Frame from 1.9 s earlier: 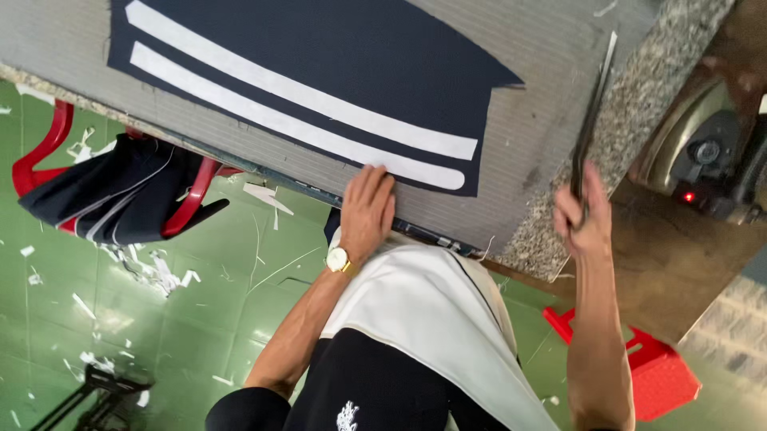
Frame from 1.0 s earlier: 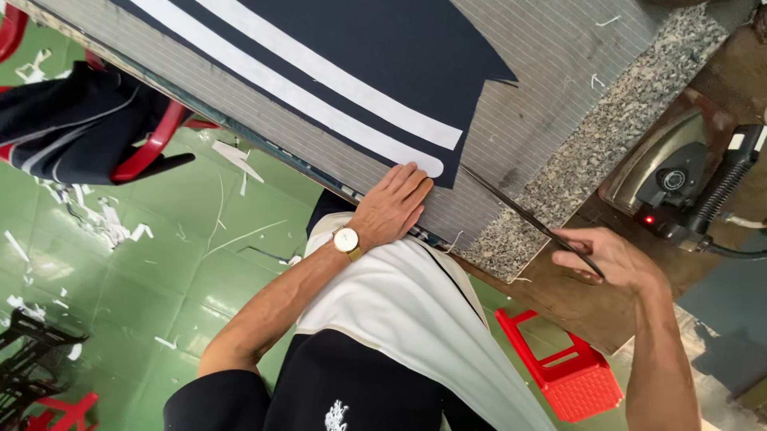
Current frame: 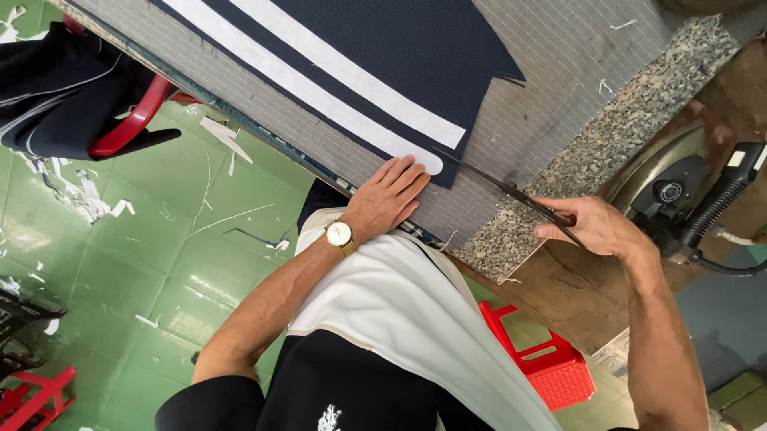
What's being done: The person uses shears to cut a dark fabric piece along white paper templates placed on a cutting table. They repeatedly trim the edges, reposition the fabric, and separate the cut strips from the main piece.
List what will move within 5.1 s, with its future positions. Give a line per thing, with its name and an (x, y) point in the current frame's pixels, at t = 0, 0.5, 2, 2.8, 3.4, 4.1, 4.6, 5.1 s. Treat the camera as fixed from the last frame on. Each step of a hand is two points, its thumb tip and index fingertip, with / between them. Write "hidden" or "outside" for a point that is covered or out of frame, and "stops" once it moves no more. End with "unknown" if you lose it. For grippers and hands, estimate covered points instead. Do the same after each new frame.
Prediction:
large metal tailor's shears: (513, 193) (512, 191) (493, 182) (472, 171) (449, 163) (431, 153) (422, 149) (406, 139)
left hand: (419, 204)/(429, 176) (418, 204)/(429, 176) (420, 203)/(431, 176) (419, 202)/(430, 174) (418, 202)/(430, 175) (416, 202)/(427, 176) (306, 127)/(300, 108) (251, 75)/(244, 60)
right hand: (535, 230)/(531, 197) (533, 230)/(529, 198) (511, 220)/(512, 195) (489, 209)/(492, 185) (461, 199)/(471, 180) (442, 187)/(448, 170) (436, 186)/(442, 173) (416, 174)/(418, 166)

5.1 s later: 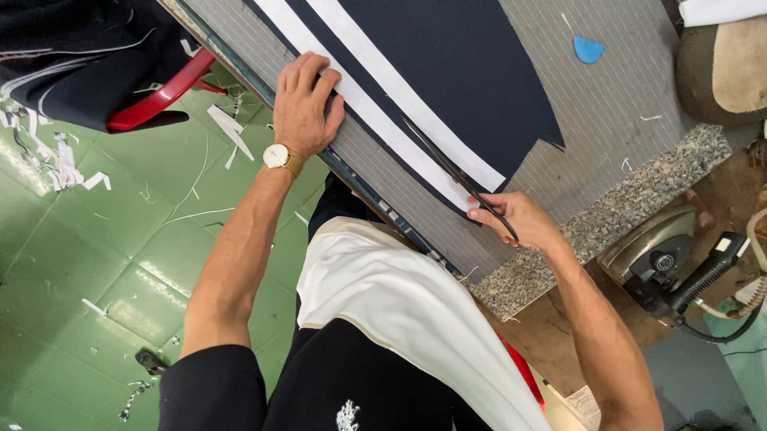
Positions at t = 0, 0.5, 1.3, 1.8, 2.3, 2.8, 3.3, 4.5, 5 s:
large metal tailor's shears: (461, 178) (447, 164) (432, 150) (422, 140) (412, 132) (393, 113) (388, 109) (356, 77) (332, 51)
left hand: (338, 94)/(336, 80) (337, 92)/(335, 76) (334, 92)/(334, 75) (340, 94)/(337, 74) (339, 93)/(337, 73) (273, 11)/outside (273, 10)/outside (273, 12)/outside outside
right hand: (469, 213)/(464, 203) (456, 197)/(453, 191) (440, 183)/(440, 177) (428, 179)/(438, 170) (419, 170)/(427, 165) (399, 148)/(405, 154) (396, 144)/(402, 155) (357, 107)/(370, 124) (333, 90)/(351, 108)

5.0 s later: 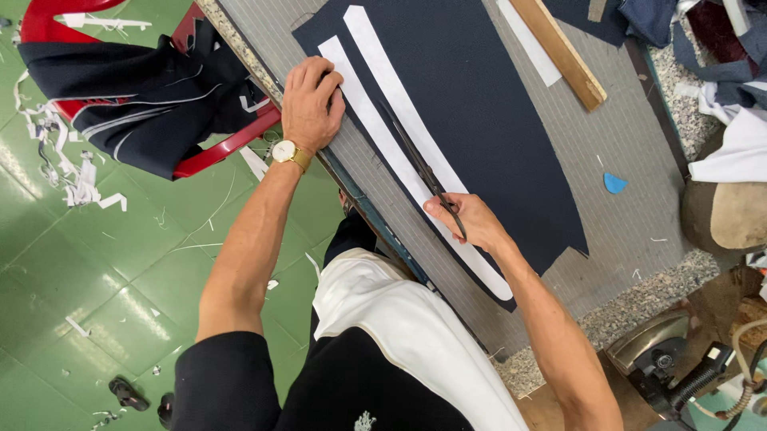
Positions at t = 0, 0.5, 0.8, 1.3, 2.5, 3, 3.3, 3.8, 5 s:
large metal tailor's shears: (424, 170) (421, 169) (411, 151) (409, 150) (384, 108) (376, 94) (369, 84) (513, 234) (564, 348)
navy fabric strip with round-ended white template: (406, 171) (406, 171) (406, 171) (406, 171) (406, 171) (406, 171) (406, 171) (409, 185) (429, 206)
left hand: (335, 87)/(339, 82) (335, 84)/(338, 82) (334, 85)/(338, 81) (338, 89)/(341, 82) (337, 91)/(341, 83) (336, 90)/(341, 83) (337, 91)/(340, 83) (378, 142)/(380, 117) (484, 324)/(502, 294)
right hand: (424, 204)/(428, 212) (421, 197)/(424, 201) (411, 180)/(416, 188) (409, 181)/(416, 188) (383, 139)/(392, 151) (373, 122)/(386, 138) (363, 115)/(373, 128) (501, 274)/(499, 255) (566, 388)/(557, 363)

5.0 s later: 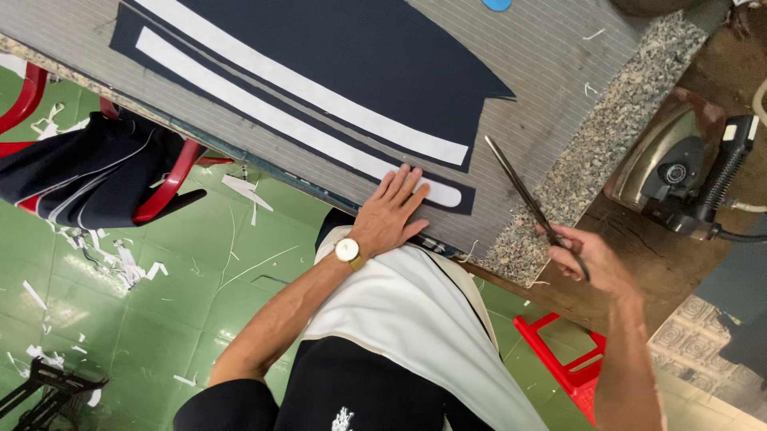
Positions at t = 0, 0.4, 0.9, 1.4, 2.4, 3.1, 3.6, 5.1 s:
large metal tailor's shears: (536, 211) (551, 186) (543, 162) (542, 160) (540, 163) (540, 162) (534, 161) (492, 151)
left hand: (430, 223)/(430, 184) (422, 188)/(418, 154) (418, 183)/(418, 153) stops
right hand: (549, 251)/(538, 230) (571, 217)/(561, 203) (566, 194)/(565, 168) (565, 190)/(566, 165) (560, 190)/(556, 183) (562, 191)/(561, 169) (555, 191)/(556, 169) (510, 184)/(516, 167)

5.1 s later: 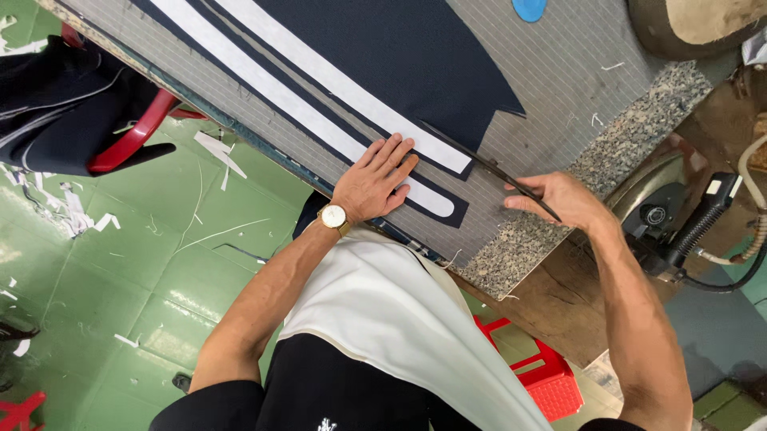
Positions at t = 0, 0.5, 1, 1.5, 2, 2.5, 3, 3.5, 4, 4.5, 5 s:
large metal tailor's shears: (493, 168) (478, 161) (472, 161) (471, 153) (452, 147) (432, 133) (421, 130) (401, 115) (385, 102) (373, 93) (347, 77)
left hand: (411, 185)/(422, 154) (411, 186)/(421, 154) (409, 186)/(419, 156) (406, 185)/(416, 157) (404, 185)/(415, 158) (402, 187)/(415, 157) (397, 188)/(410, 159) (395, 190)/(408, 161) (293, 119)/(292, 86) (217, 37)/outside (217, 38)/outside
right hand: (505, 205)/(512, 188) (486, 196)/(493, 182) (484, 200)/(490, 187) (483, 187)/(494, 176) (461, 184)/(468, 167) (438, 171)/(451, 152) (428, 166)/(435, 151) (405, 156)/(414, 143) (388, 138)/(403, 127) (377, 126)/(385, 125) (349, 111)/(364, 117)

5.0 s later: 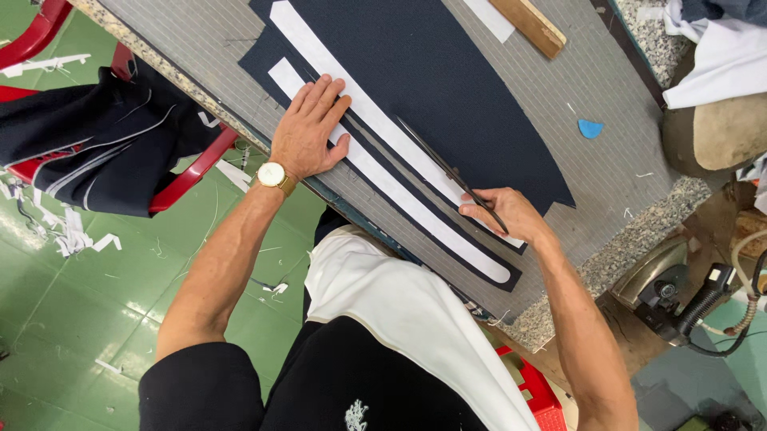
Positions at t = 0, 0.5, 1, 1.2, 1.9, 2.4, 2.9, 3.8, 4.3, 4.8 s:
large metal tailor's shears: (454, 175) (437, 159) (423, 148) (421, 146) (400, 128) (384, 114) (381, 109) (350, 73) (340, 60) (368, 71)
left hand: (347, 133)/(349, 98) (351, 134)/(351, 96) (350, 137)/(350, 98) (328, 105)/(323, 62) (314, 101)/(311, 57) stops
right hand: (461, 207)/(459, 205) (444, 194)/(453, 184) (428, 184)/(437, 175) (426, 182)/(434, 172) (405, 164)/(414, 162) (385, 151)/(397, 152) (383, 146)/(393, 147) (351, 113)/(367, 121) (340, 95)/(357, 107) (367, 123)/(375, 107)

